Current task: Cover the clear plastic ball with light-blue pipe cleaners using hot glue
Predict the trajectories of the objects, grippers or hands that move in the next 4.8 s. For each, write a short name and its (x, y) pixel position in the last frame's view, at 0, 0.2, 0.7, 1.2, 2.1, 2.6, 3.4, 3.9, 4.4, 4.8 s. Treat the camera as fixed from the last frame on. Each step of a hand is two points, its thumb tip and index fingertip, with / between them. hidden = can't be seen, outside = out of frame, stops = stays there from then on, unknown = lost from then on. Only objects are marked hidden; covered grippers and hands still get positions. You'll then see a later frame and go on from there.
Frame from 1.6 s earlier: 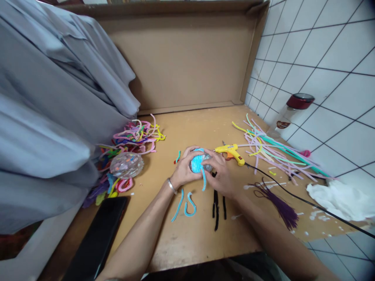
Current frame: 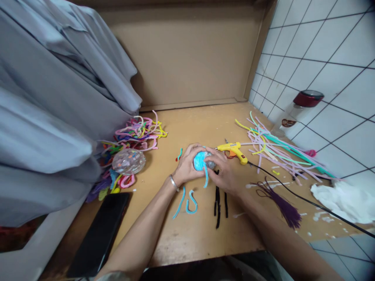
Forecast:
clear plastic ball wrapped in light-blue pipe cleaners: (203, 161) (203, 161) (204, 160) (203, 159) (204, 161) (201, 158) (201, 158) (196, 154) stops
yellow hot glue gun: (234, 150) (234, 150) (234, 150) (234, 150) (234, 150) (234, 150) (234, 150) (231, 149) (231, 147) (230, 136)
left hand: (208, 170)/(207, 152) (208, 171)/(206, 152) (207, 170)/(206, 150) (207, 168)/(204, 148) (209, 171)/(209, 149) (207, 168)/(203, 146) (208, 168)/(202, 145) (203, 160)/(189, 139) stops
right hand: (207, 168)/(203, 163) (207, 168)/(203, 163) (205, 168)/(206, 156) (204, 166)/(209, 148) (204, 165)/(208, 147) (210, 159)/(206, 150) (202, 149)/(201, 154) (229, 149)/(241, 149) (230, 150)/(239, 149) (229, 144)/(237, 137)

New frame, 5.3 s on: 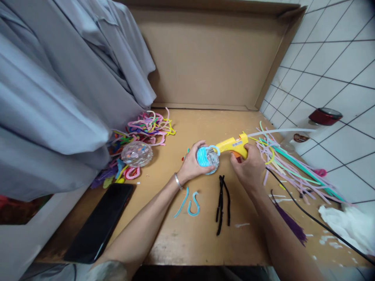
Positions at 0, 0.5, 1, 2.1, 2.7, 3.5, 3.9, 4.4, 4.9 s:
yellow hot glue gun: (234, 145) (233, 146) (234, 145) (235, 146) (235, 146) (236, 146) (242, 143) (239, 152) (233, 151)
right hand: (234, 153)/(240, 146) (234, 154)/(239, 146) (234, 154)/(240, 147) (234, 153)/(240, 148) (235, 154)/(240, 148) (235, 154)/(240, 149) (239, 151)/(248, 147) (238, 154)/(245, 157) (230, 154)/(233, 151)

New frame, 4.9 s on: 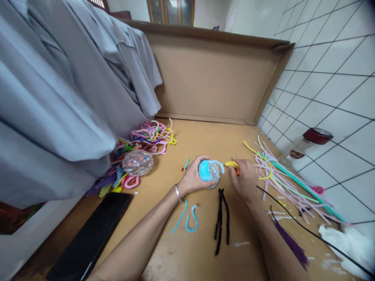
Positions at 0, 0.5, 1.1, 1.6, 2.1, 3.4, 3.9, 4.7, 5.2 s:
yellow hot glue gun: (233, 165) (241, 168) stops
left hand: (215, 183)/(209, 160) (215, 185)/(212, 163) (215, 185)/(211, 162) (215, 186)/(208, 166) (214, 186)/(209, 167) (215, 184)/(213, 168) stops
right hand: (230, 167)/(233, 164) (222, 171)/(217, 170) (218, 175)/(213, 173) (217, 175)/(212, 175) (215, 176)/(210, 176) (215, 176)/(209, 174) (215, 176)/(209, 175) (215, 177)/(209, 176) (218, 178)/(211, 177)

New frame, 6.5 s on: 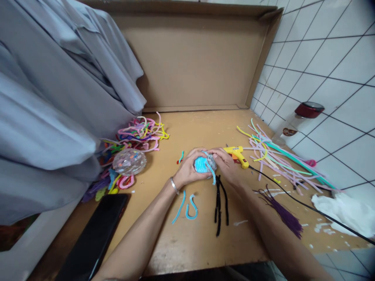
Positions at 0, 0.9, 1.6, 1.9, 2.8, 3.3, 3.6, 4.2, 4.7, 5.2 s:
left hand: (211, 175)/(207, 158) (211, 175)/(207, 159) (210, 171)/(204, 156) (211, 168)/(205, 154) (212, 163)/(208, 150) (213, 163)/(208, 151) (213, 164)/(208, 151) (210, 164)/(208, 151) (213, 167)/(210, 154) (213, 168)/(211, 154)

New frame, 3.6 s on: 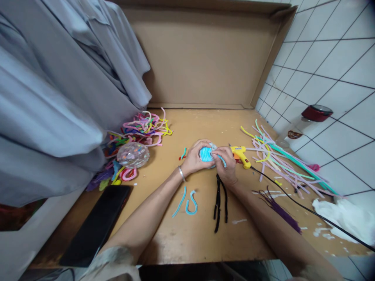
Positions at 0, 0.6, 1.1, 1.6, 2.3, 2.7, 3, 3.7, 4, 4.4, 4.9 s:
left hand: (215, 162)/(211, 149) (212, 162)/(211, 149) (215, 166)/(212, 152) (215, 166)/(213, 152) (213, 166)/(212, 152) (214, 164)/(211, 150) (213, 164)/(211, 150) (213, 161)/(212, 147) (216, 165)/(211, 147) stops
right hand: (215, 155)/(210, 155) (213, 159)/(208, 153) (216, 153)/(210, 148) (217, 150)/(211, 147) (214, 152)/(209, 145) (215, 151)/(211, 144) (214, 152)/(208, 147) (214, 155)/(213, 153) stops

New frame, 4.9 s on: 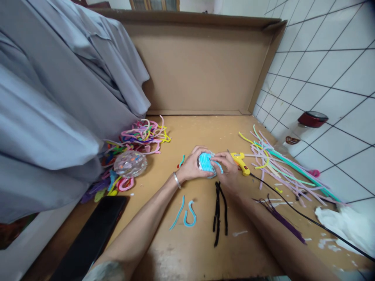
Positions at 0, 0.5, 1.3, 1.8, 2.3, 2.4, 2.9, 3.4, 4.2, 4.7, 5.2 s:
yellow hot glue gun: (239, 160) (239, 160) (239, 160) (239, 160) (239, 160) (239, 160) (239, 160) (239, 160) (239, 160) (231, 159) (235, 158)
left hand: (213, 175)/(211, 154) (214, 174)/(213, 155) (214, 173)/(214, 152) (216, 175)/(214, 153) (214, 173)/(212, 151) (214, 173)/(212, 151) (214, 173)/(211, 151) (212, 171)/(208, 150) (214, 174)/(213, 153) (209, 166)/(201, 145) (210, 168)/(202, 146)
right hand: (213, 162)/(210, 161) (214, 161)/(211, 161) (215, 160)/(211, 158) (215, 159)/(214, 157) (218, 158)/(212, 162) (220, 158)/(212, 162) (223, 156)/(211, 160) (224, 158)/(212, 154) (218, 163)/(212, 158) (238, 153)/(238, 150) (234, 160)/(242, 161)

